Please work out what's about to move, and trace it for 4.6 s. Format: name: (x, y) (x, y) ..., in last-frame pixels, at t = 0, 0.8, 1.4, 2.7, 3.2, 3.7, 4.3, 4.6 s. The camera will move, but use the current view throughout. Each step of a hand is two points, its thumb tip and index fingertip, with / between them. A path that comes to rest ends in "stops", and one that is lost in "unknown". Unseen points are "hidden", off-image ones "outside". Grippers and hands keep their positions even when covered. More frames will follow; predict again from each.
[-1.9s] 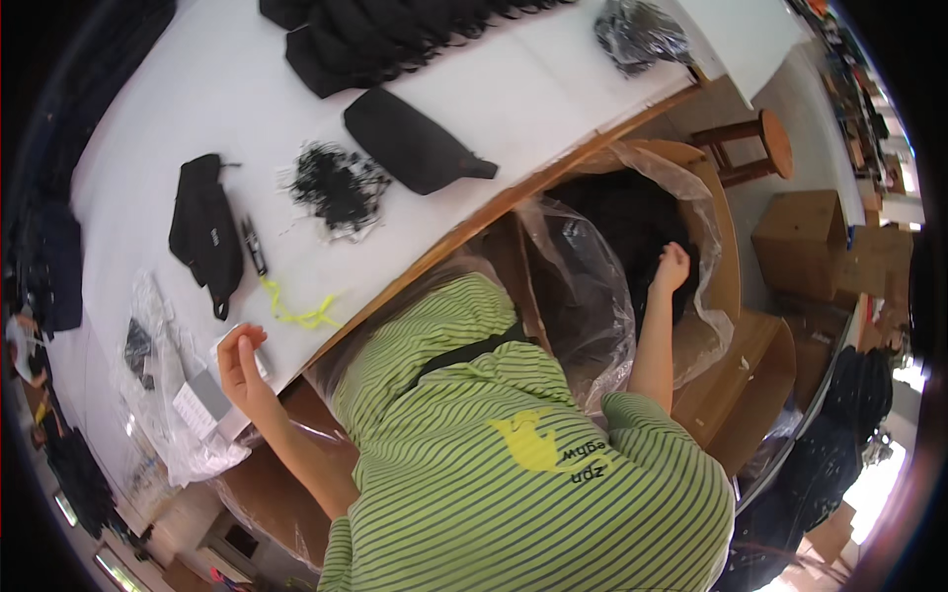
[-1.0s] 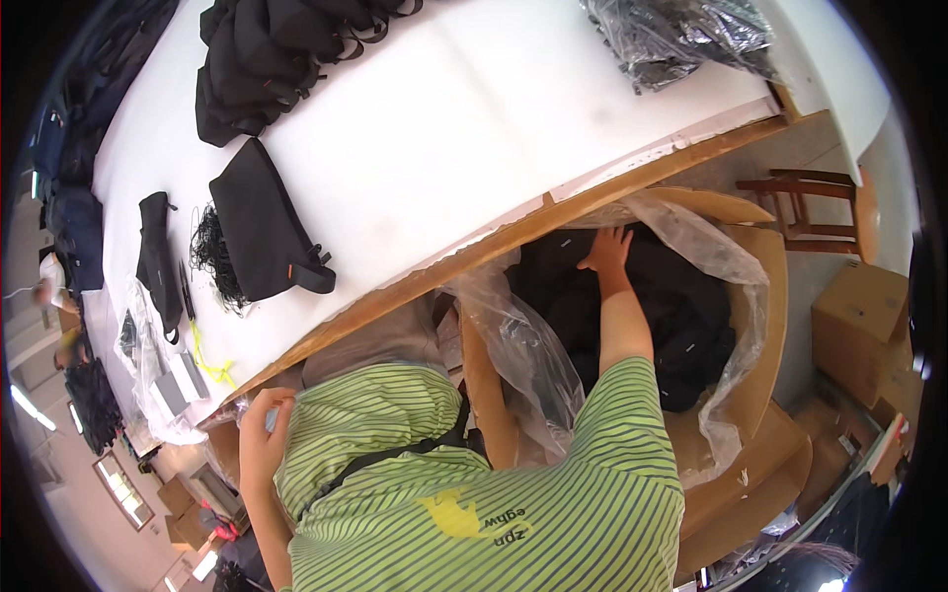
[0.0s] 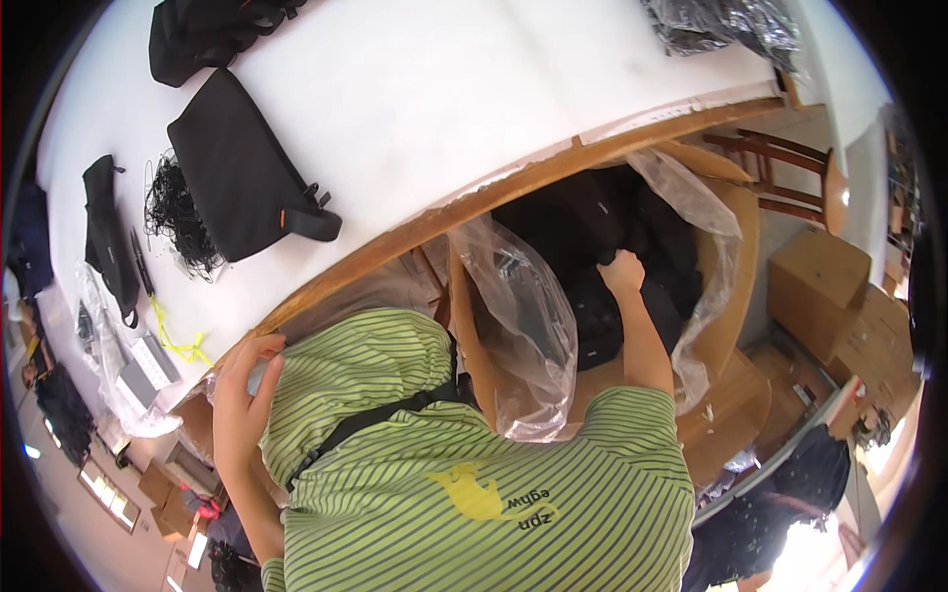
bunch of black pouches: (590, 229) hidden (106, 231) (103, 191) stops
black zip pouch: hidden (197, 9) (147, 225) (135, 262) stops
left hand: (278, 361)/(278, 343) (292, 399)/(295, 371) (262, 380)/(271, 360) (128, 247)/(117, 227) (164, 433)/(163, 420) (227, 404)/(229, 399) (234, 403)/(235, 396) (245, 380)/(246, 377)

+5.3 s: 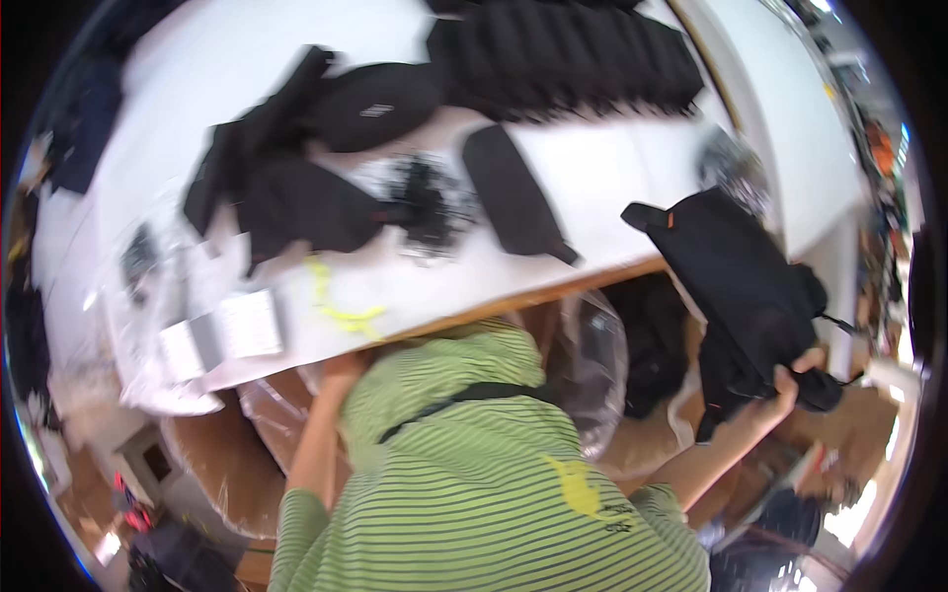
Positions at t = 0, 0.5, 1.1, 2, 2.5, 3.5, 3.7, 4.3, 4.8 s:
bunch of black pouches: (744, 296) (264, 140) stops
folded paper hang tag: (250, 323) (250, 323) (250, 323) (253, 322) (247, 337) (373, 333) (380, 334) (379, 342) (400, 349)
black tag string: hidden hidden (458, 200) (447, 187) (425, 250) (418, 285) (400, 306) (397, 304) (377, 305)
left hand: (373, 347)/(359, 328) (384, 342)/(373, 322) (355, 369)/(364, 359) (265, 323)/(216, 315) (241, 336)/(229, 334) (401, 341)/(359, 302) (407, 339)/(365, 301) (391, 334)/(392, 325) (425, 330)/(418, 319)
right hand: (775, 375)/(791, 359) (314, 121)/(340, 70) (470, 209)/(470, 201) (464, 190)/(467, 184) (434, 250)/(437, 253) (431, 294)/(431, 285) (402, 312)/(408, 308) (407, 286)/(406, 276) (393, 295)/(390, 284)

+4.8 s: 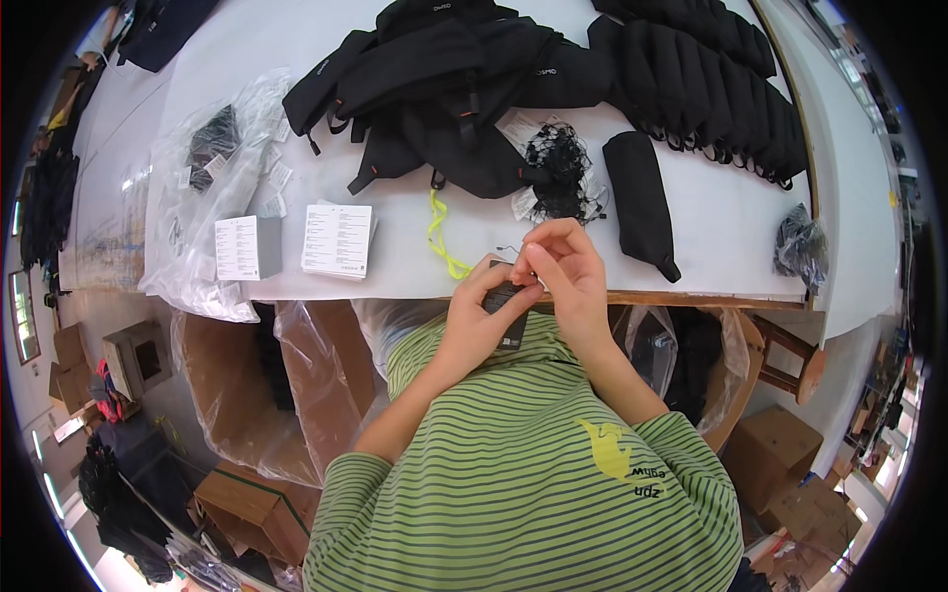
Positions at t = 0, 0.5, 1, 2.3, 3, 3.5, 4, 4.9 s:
black zip pouch: (480, 158) (480, 158) (480, 158) (480, 158) (484, 158) (438, 168) (423, 208) (428, 209)
folded paper hang tag: (505, 306) (484, 281) (490, 286) (509, 326) (627, 319) (551, 286) (485, 288) (514, 264)
black tag string: (512, 255) (517, 267) (518, 275) (522, 302) (636, 325) (559, 271) (472, 281) (510, 296)
left hand: (537, 295)/(529, 283) (507, 283)/(503, 273) (508, 286)/(487, 260) (515, 308)/(514, 302) (557, 194)/(561, 172) (477, 224)/(492, 205) (463, 296)/(454, 283) (496, 302)/(491, 298)
right hand: (534, 250)/(530, 239) (527, 289)/(527, 279) (528, 281)/(532, 271) (534, 310)/(540, 302) (638, 330)/(635, 330) (554, 289)/(557, 287) (482, 293)/(483, 283) (548, 273)/(544, 264)

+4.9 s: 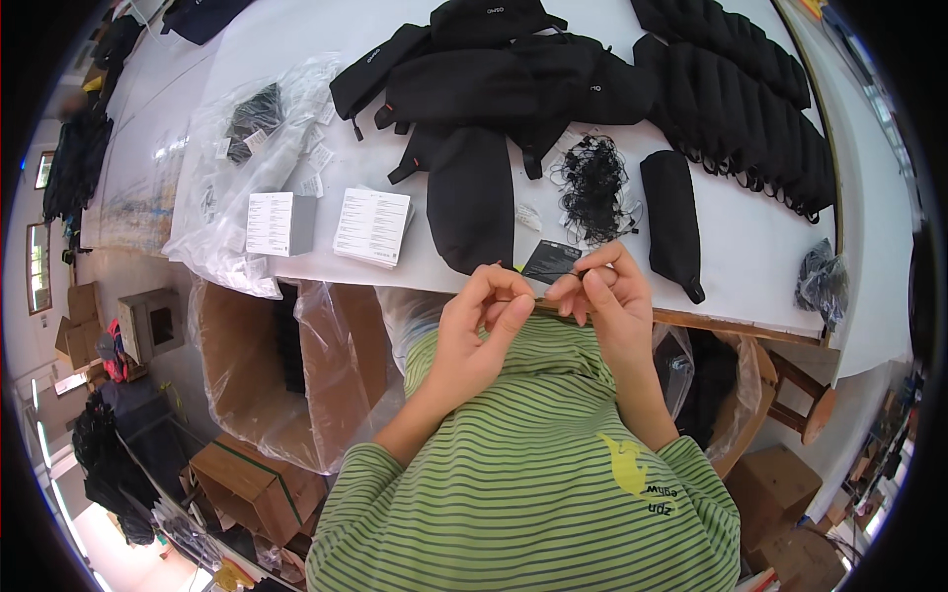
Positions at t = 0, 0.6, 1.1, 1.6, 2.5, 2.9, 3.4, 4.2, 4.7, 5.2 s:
black zip pouch: (471, 201) (469, 201) (469, 202) (483, 199) (505, 216) (537, 244) (541, 218) (546, 235) (503, 246) (501, 241)
folded paper hang tag: (551, 263) (539, 265) (537, 268) (560, 270) (613, 287) (638, 305) (646, 244) (604, 285) (685, 298) (665, 189)
black tag string: (542, 296) (547, 291) (547, 290) (550, 299) (603, 290) (632, 302) (652, 278) (640, 269) (634, 264) (628, 238)
left hand: (528, 300)/(523, 297) (536, 293)/(531, 288) (535, 294)/(527, 288) (550, 296)/(531, 285) (485, 186)/(534, 182) (497, 212)/(560, 196) (506, 234)/(512, 220) (513, 243)/(527, 227) (489, 270)/(490, 248) (501, 259)/(502, 227)
right hand: (581, 278)/(578, 268) (559, 286)/(549, 281) (554, 283)/(548, 280) (562, 293)/(552, 296) (646, 315)/(634, 308) (669, 303)/(657, 306) (674, 299)/(674, 298) (624, 307)/(619, 277) (707, 283)/(698, 246) (678, 172)/(661, 176)

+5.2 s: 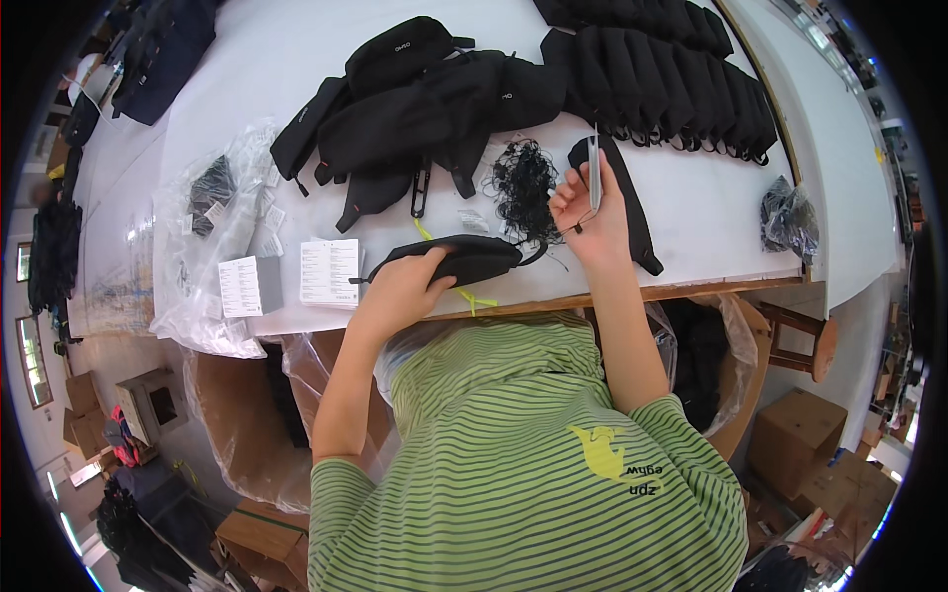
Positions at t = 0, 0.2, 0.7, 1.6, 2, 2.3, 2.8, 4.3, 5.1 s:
black zip pouch: (447, 262) (448, 261) (448, 258) (474, 258) (508, 259) (510, 261) (507, 269) (506, 260) (514, 254)
folded paper hang tag: (594, 173) (582, 184) (592, 200) (539, 244) (527, 264) hidden hidden hidden hidden
left hand: (453, 278)/(447, 248) (452, 279)/(449, 254) (451, 271)/(447, 248) (488, 288)/(489, 272) (513, 287)/(521, 272) (512, 292)/(517, 275) (478, 230)/(471, 208) (515, 267)/(515, 259) (525, 265)/(527, 258)
right hand: (604, 153)/(587, 161) (586, 166)/(575, 181) (602, 195)/(579, 196) (547, 245)/(563, 259) (540, 274)/(537, 256) (542, 294)/(546, 263) (551, 302)/(554, 288) (541, 287)/(543, 246) (545, 280)/(552, 250)

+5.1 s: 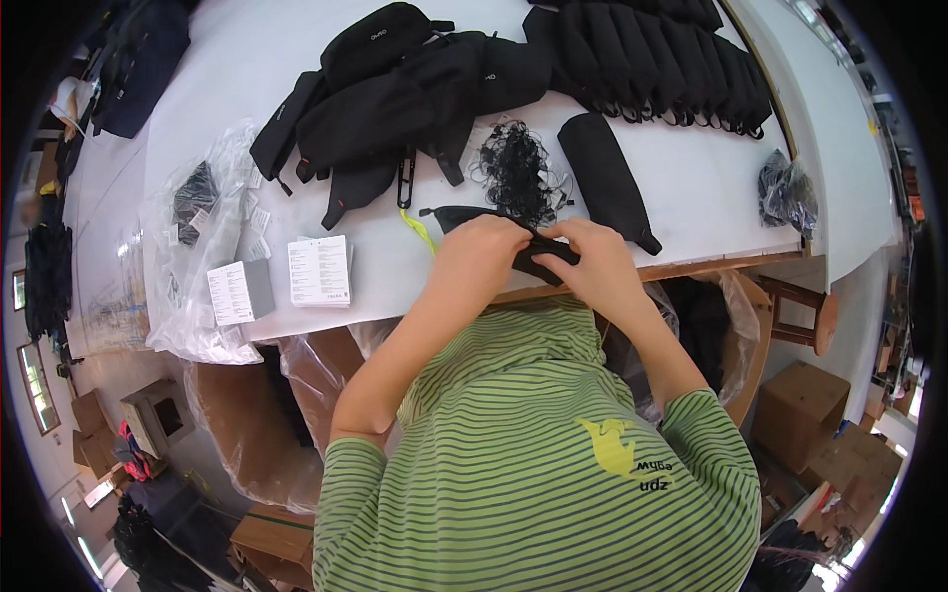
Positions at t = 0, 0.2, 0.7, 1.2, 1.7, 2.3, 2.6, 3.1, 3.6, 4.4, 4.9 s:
black zip pouch: (507, 240) (507, 242) (491, 219) (431, 242) (415, 273) (394, 288) (402, 289) (400, 274) (499, 286) (438, 257) (427, 255)
left hand: (519, 250)/(521, 244) (520, 251)/(520, 239) (459, 241)/(419, 207) (428, 254)/(424, 230) (413, 281)/(427, 259) (401, 294)/(422, 285) (406, 294)/(427, 286) (402, 291)/(404, 261) (495, 282)/(500, 262) (420, 247)/(443, 246) (416, 248)/(436, 237)
right hand: (541, 265)/(546, 234) (541, 262)/(547, 238) (536, 259)/(548, 248) (515, 292)/(520, 269) (500, 324)/(526, 314) (530, 314)/(506, 303) (525, 321)/(498, 314) (544, 333)/(540, 326) (522, 201)/(524, 180) (488, 338)/(487, 325) (487, 330)/(490, 315)

